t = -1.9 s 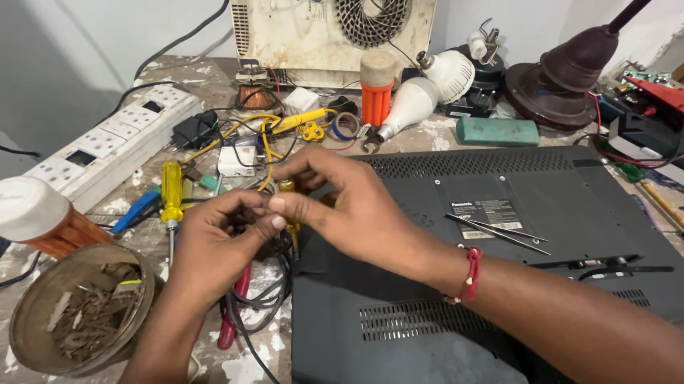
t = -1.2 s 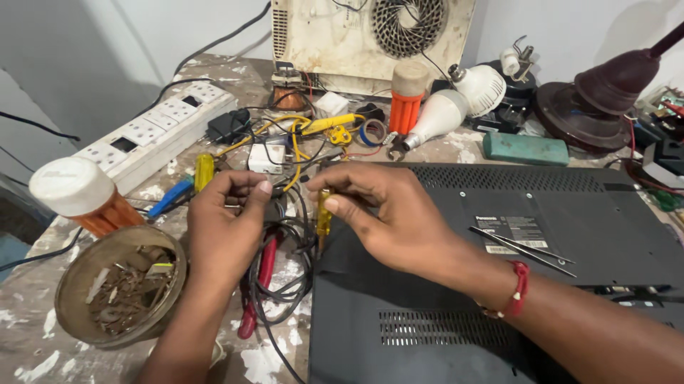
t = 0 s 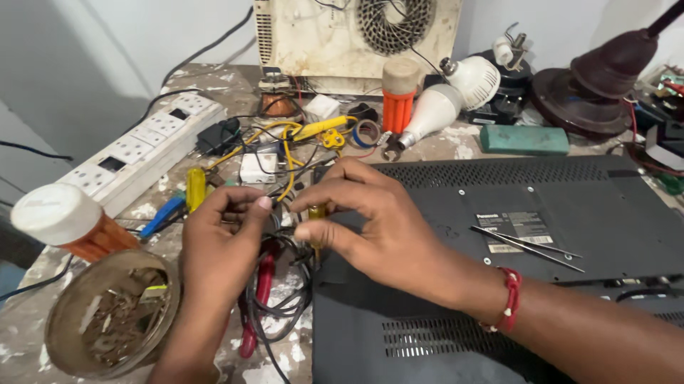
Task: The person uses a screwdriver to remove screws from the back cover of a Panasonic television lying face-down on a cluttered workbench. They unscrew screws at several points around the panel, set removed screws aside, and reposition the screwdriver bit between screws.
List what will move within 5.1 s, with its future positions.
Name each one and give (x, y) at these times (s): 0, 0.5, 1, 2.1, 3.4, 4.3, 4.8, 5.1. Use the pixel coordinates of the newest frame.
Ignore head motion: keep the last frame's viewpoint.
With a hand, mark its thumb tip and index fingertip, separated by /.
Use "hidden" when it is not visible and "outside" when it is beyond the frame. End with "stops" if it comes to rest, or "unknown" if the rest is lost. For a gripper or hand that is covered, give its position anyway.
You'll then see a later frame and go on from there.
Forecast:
small translucent yellow screwdriver: (316, 233) (329, 225) (336, 227) (332, 228) (365, 180) (363, 143) (443, 163) (504, 206)
small black screw: hidden hidden hidden hidden (320, 266) (301, 158) (470, 170) (579, 177)
left hand: (266, 202)/(264, 197) (269, 208)/(265, 202) (269, 211)/(263, 204) (278, 210)/(274, 204) (305, 278)/(312, 272) (278, 178)/(280, 161) (419, 129)/(417, 116) (520, 169)/(516, 165)
right hand: (304, 232)/(298, 207) (325, 206)/(314, 182) (326, 210)/(313, 185) (333, 212)/(306, 188) (389, 149)/(381, 144) (407, 127)/(392, 129) (480, 158)/(470, 180) (579, 182)/(560, 165)

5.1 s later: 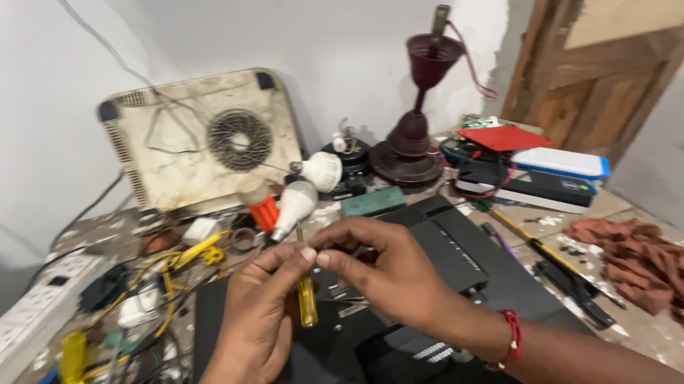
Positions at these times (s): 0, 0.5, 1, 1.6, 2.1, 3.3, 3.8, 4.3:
small translucent yellow screwdriver: (306, 286) (434, 248) (508, 227) (508, 222) (501, 223) (432, 231) (318, 273) (269, 322)
small black screw: (338, 250) (458, 217) (548, 216) hidden hidden hidden hidden hidden
left hand: (304, 255)/(309, 250) (447, 220)/(449, 227) (514, 209)/(515, 207) (511, 207)/(514, 205) (500, 208)/(502, 205) (226, 299)/(222, 285) outside/(162, 378) outside
right hand: (322, 260)/(316, 248) (469, 220)/(470, 215) (557, 216)/(559, 215) (552, 216)/(545, 209) (562, 206)/(559, 196) (466, 215)/(460, 220) (339, 254)/(336, 249) (288, 295)/(286, 293)

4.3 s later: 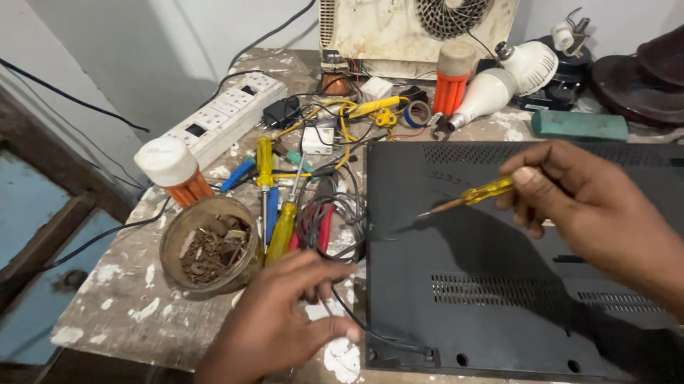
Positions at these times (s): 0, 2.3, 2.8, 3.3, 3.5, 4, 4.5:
small translucent yellow screwdriver: (474, 196) (528, 236) (524, 234) (520, 236) (518, 235) (508, 235) (479, 243)
right hand: (521, 176)/(504, 175) (544, 250)/(534, 232) (540, 247)/(529, 231) (535, 247)/(528, 231) (534, 247)/(526, 231) (525, 244)/(527, 231) (502, 249)/(502, 235)

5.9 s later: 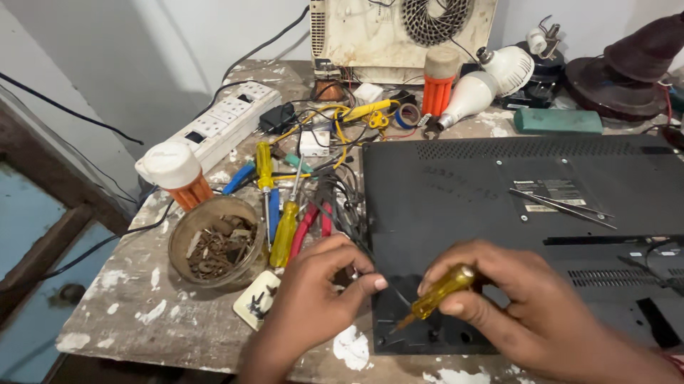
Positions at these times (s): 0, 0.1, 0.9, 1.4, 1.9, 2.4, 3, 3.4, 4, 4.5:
small translucent yellow screwdriver: (432, 300) (421, 302) (396, 305) (397, 305) (397, 301) (391, 302) (394, 328) (390, 322) (391, 330) (392, 317)
left hand: (380, 282)/(366, 275) (379, 283)/(366, 276) (364, 294)/(352, 289) (365, 294)/(352, 290) (363, 292)/(352, 288) (365, 292)/(352, 288) (369, 293)/(356, 289) (369, 301)/(360, 295) (388, 355)/(387, 331) (374, 328)/(376, 310)
right hand: (447, 303)/(436, 282) (429, 308)/(419, 285) (397, 309)/(400, 287) (397, 311)/(404, 291) (395, 303)/(403, 284) (386, 308)/(400, 291) (383, 355)/(394, 326) (383, 345)/(387, 322) (400, 340)/(371, 321) (381, 313)/(379, 286)

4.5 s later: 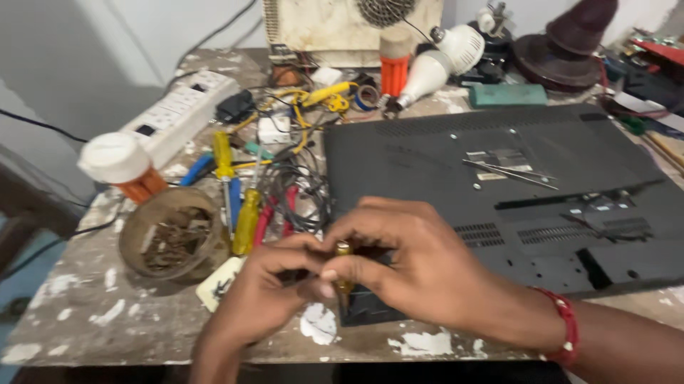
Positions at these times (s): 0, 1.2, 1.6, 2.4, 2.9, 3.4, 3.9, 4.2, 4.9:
small translucent yellow screwdriver: (343, 274) (355, 274) (353, 273) (355, 271) (354, 270) (347, 280) (346, 296) (346, 279) (340, 275)
left hand: (335, 293)/(337, 277) (333, 283)/(339, 260) (334, 284)/(339, 263) (334, 285)/(339, 265) (336, 285)/(340, 264) (335, 283)/(338, 264) (342, 305)/(350, 288) (350, 302)/(341, 287) (342, 297)/(344, 268)
right hand: (331, 271)/(330, 247) (357, 266)/(322, 232) (352, 261)/(329, 229) (352, 261)/(340, 227) (350, 262)/(340, 227) (343, 292)/(329, 259) (376, 293)/(315, 279) (337, 296)/(313, 250) (328, 278)/(308, 251)

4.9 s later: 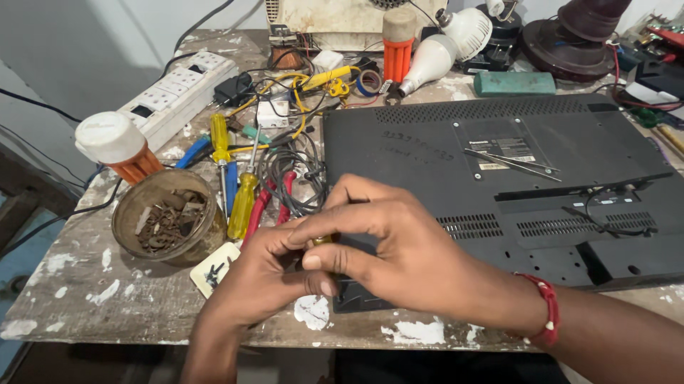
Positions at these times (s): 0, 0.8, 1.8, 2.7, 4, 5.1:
small translucent yellow screwdriver: (326, 261) (328, 261) (329, 252) (340, 268) (340, 256) (349, 263)
left hand: (331, 284)/(335, 256) (329, 281)/(337, 250) (339, 291)/(341, 232) (334, 287)/(326, 267) (323, 271)/(327, 252) (326, 273)/(330, 258)
right hand: (313, 264)/(294, 236) (319, 257)/(302, 235) (314, 271)/(300, 228) (335, 253)/(317, 237) (331, 241)/(316, 225) (349, 258)/(332, 231)

